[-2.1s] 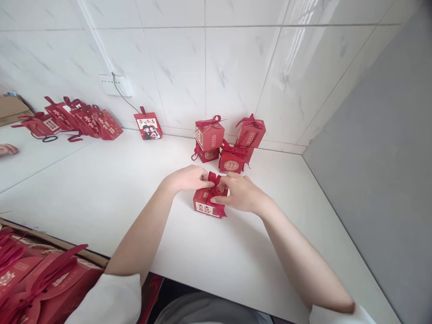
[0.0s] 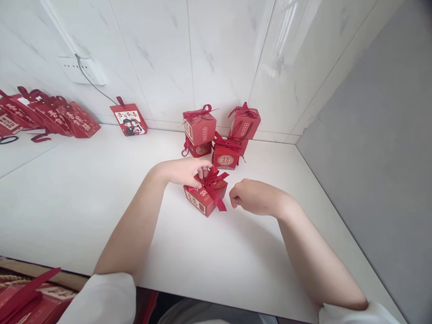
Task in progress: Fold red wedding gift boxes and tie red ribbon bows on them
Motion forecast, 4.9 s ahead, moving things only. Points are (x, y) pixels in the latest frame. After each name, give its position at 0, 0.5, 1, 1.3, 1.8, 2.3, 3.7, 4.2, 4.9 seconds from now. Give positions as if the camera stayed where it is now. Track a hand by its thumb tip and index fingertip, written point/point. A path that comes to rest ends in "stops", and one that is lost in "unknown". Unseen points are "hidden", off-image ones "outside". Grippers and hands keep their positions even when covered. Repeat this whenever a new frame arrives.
red gift box with ribbon bow: (205, 193) (205, 194) (205, 193) (205, 194) (205, 193) (208, 193) hidden (217, 190) (214, 192)
left hand: (203, 188)/(214, 173) (208, 187)/(202, 186) (207, 187)/(203, 184) (207, 187)/(204, 185) (211, 186)/(203, 184) (213, 186)/(208, 184) unknown
right hand: (242, 201)/(239, 211) (219, 197)/(230, 209) (233, 196)/(236, 201) (235, 203)/(238, 207) (223, 173)/(228, 178) (229, 200)/(237, 206) unknown

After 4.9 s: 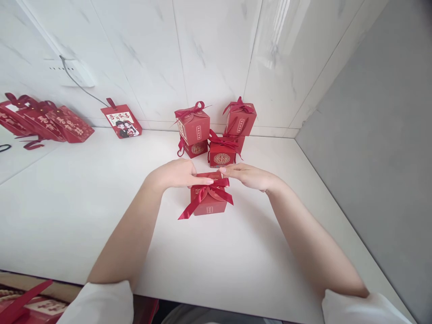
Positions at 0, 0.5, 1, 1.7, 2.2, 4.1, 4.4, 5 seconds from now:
red gift box with ribbon bow: (209, 194) (209, 194) (206, 193) (224, 171) (226, 167) (221, 169) stops
left hand: (213, 183)/(187, 184) (210, 190)/(192, 182) (177, 188)/(189, 158) (210, 181)/(217, 156) (216, 170)/(214, 153) (205, 164)/(213, 159) stops
right hand: (219, 170)/(219, 184) (219, 174)/(214, 172) (226, 213)/(225, 164) (232, 178)/(232, 162) (238, 172)/(233, 160) unknown

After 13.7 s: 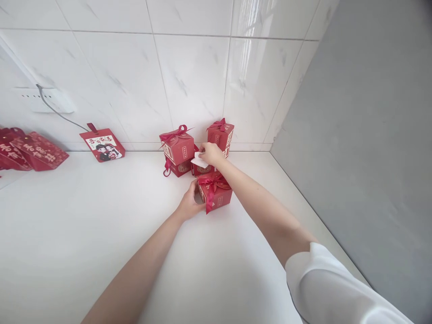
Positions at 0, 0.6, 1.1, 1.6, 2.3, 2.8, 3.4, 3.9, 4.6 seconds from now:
folded white tissue: (200, 160) (204, 142) (201, 158) (202, 159) (226, 151) (284, 151) (296, 185) (305, 204) hidden
right hand: (202, 156)/(200, 153) (213, 139)/(207, 132) (205, 163)/(197, 163) (204, 166)/(194, 164) (227, 147)/(228, 143) (282, 156)/(273, 152) (292, 189)/(283, 186) (301, 217)/(291, 205) (282, 203)/(287, 190)

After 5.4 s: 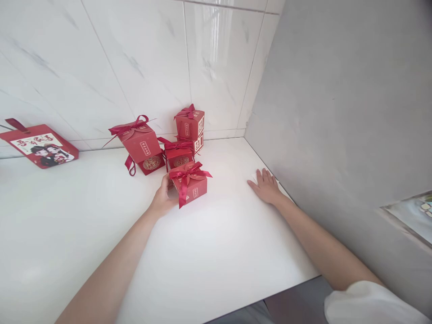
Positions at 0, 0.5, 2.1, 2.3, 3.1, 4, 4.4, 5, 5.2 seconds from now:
red gift box with ribbon bow: (188, 184) (189, 184) (180, 193) (180, 196) (180, 184) (180, 194) stops
left hand: (187, 198)/(176, 172) (187, 199)/(176, 172) (174, 201)/(153, 175) unknown
right hand: (249, 181)/(258, 171) (241, 166)/(251, 158) (183, 209)/(192, 168) (185, 209)/(195, 172) (182, 203)/(184, 176) (187, 198)/(179, 189) (192, 189)/(189, 189) (200, 202)/(204, 208) (207, 223)/(209, 227)

